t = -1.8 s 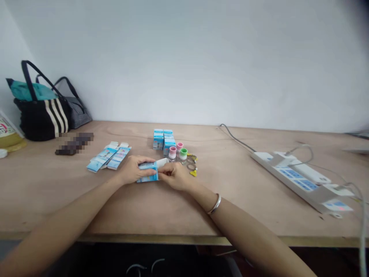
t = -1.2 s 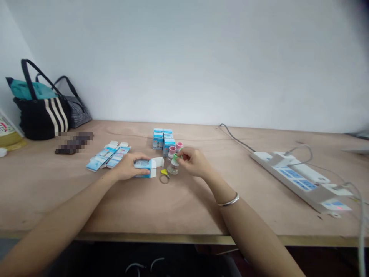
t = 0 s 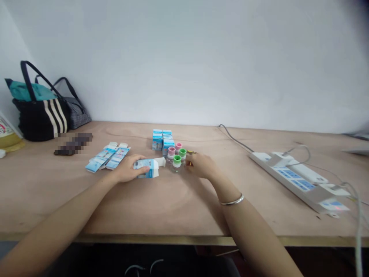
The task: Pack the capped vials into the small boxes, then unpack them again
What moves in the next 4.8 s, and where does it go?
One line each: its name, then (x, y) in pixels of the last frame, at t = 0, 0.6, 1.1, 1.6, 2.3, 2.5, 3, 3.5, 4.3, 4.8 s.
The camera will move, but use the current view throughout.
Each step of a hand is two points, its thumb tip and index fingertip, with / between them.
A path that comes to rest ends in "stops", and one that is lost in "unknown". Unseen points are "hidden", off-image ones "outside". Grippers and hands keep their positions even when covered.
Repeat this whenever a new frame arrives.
small blue and white box: (147, 168) (149, 166) (145, 171) (146, 172) (148, 170) (148, 171) (126, 149) (119, 152) (116, 153) (112, 154)
small blue and white box: (168, 145) (168, 145) (168, 145) (168, 145) (168, 145) (168, 145) (168, 145) (168, 145) (153, 151) (157, 163)
left hand: (149, 168)/(148, 159) (149, 173)/(149, 159) (142, 165)/(146, 161) (142, 171)/(148, 162) (145, 164)/(148, 158) (146, 164)/(148, 163) (124, 149)/(124, 144) (128, 152)/(127, 143) (146, 148)/(154, 141) (151, 169)/(161, 152)
right hand: (191, 165)/(190, 168) (155, 176)/(149, 165) (158, 180)/(152, 173) (160, 182)/(154, 174) (161, 164)/(158, 160) (160, 166)/(156, 164) (162, 170)/(160, 153) (159, 181)/(159, 179) (159, 179)/(159, 176) (157, 174)/(157, 150)

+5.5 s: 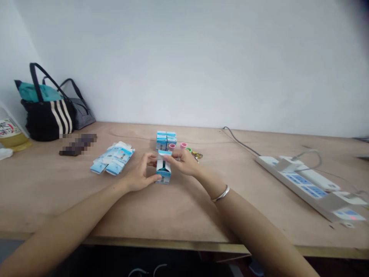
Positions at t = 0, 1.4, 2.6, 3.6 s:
small blue and white box: (163, 172) (153, 177) stops
key ring with yellow tag: hidden hidden (188, 182) (196, 175)
left hand: (159, 176)/(157, 157) (157, 181)/(164, 165) (154, 186)/(163, 164) (152, 186)/(158, 171)
right hand: (164, 158)/(170, 165) (166, 181)/(170, 183) (189, 182)/(194, 177) (195, 176)/(196, 176)

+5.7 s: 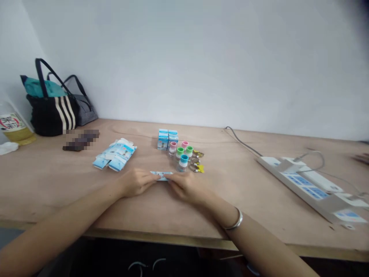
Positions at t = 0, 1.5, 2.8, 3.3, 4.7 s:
small blue and white box: (161, 176) (129, 146) (138, 152) stops
small blue and white box: (163, 142) (163, 142) (164, 165) (165, 170) (161, 169)
left hand: (153, 180)/(161, 175) (144, 148)/(145, 140) (163, 169)/(165, 156) (164, 172)/(162, 152) (165, 172)/(167, 155)

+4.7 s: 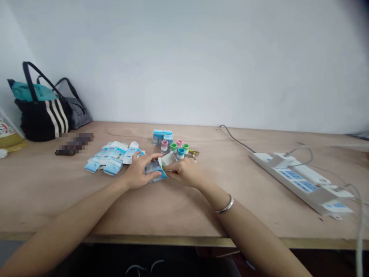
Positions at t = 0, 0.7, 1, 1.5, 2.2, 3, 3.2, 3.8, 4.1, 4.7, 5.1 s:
small blue and white box: (156, 170) (155, 175) (156, 175) (155, 174) (159, 178) (161, 171) (160, 172) (161, 177) (160, 176) (161, 177) (119, 147)
green-capped vial: (163, 164) (181, 158) (169, 156) stops
key ring with yellow tag: hidden (172, 179) (172, 179) (173, 180) (191, 161) (191, 159) (191, 159) (191, 159) (191, 159) hidden hidden
left hand: (160, 173)/(162, 156) (162, 180)/(166, 164) (161, 181)/(164, 161) (157, 179)/(160, 161) (157, 186)/(161, 163) (156, 168)/(155, 158) (152, 165)/(156, 158) (155, 181)/(162, 169) (154, 182)/(159, 181) (156, 168)/(158, 169) (115, 143)/(115, 138)
right hand: (168, 171)/(170, 175) (186, 154)/(187, 156) (173, 155)/(172, 152) (180, 184)/(180, 184) (194, 165)/(197, 168) (162, 177)/(158, 166) (162, 177)/(157, 167) (165, 184)/(158, 175) (170, 185)/(159, 181) (168, 172)/(168, 167) (167, 175)/(167, 156)

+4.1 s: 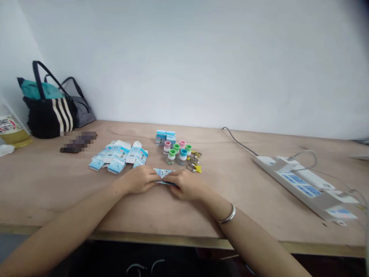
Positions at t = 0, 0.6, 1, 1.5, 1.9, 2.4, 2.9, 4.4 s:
small blue and white box: (163, 176) (163, 177) (124, 146) (112, 150) (112, 150) (112, 150) (112, 150) hidden
small blue and white box: (171, 139) (171, 139) (171, 139) (171, 139) (171, 139) (159, 130) (158, 164) (162, 169)
left hand: (156, 182)/(161, 181) (158, 168)/(161, 169) (119, 142)/(119, 137) (142, 145)/(142, 138) (162, 137)/(173, 135) (152, 129)/(162, 125) (149, 154)/(166, 156) (160, 172)/(158, 160)
right hand: (172, 185)/(161, 181) (170, 172)/(171, 167) (169, 175)/(170, 157) (169, 181)/(167, 174) (169, 182)/(167, 175) (169, 181)/(167, 175) (167, 177)/(165, 165) (165, 151)/(165, 156)

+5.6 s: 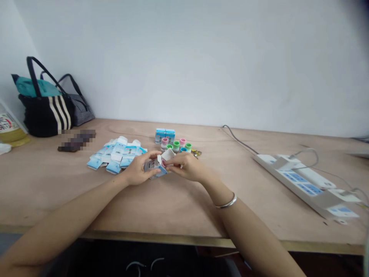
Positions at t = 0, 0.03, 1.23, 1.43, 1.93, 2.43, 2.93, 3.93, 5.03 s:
small blue and white box: (156, 168) (156, 168) (155, 177) (155, 174) (159, 176) (160, 177) (163, 172) (166, 174) (164, 178)
pink-capped vial: (164, 163) (164, 164) (172, 158) stops
key ring with yellow tag: hidden hidden (177, 188) (177, 188) (185, 180) (193, 155) stops
left hand: (159, 170)/(161, 152) (159, 170)/(162, 153) (157, 183)/(166, 161) (158, 181)/(165, 159) (157, 184)/(165, 161) (150, 182)/(159, 169) (159, 181)/(158, 167) (153, 169)/(159, 161) (154, 182)/(158, 183)
right hand: (167, 167)/(164, 167) (168, 168)/(165, 169) (174, 155)/(174, 152) (174, 169)/(177, 162) (187, 184)/(188, 176) (195, 158)/(197, 155) (167, 177)/(170, 170) (169, 174)/(166, 166) (177, 186)/(170, 186)

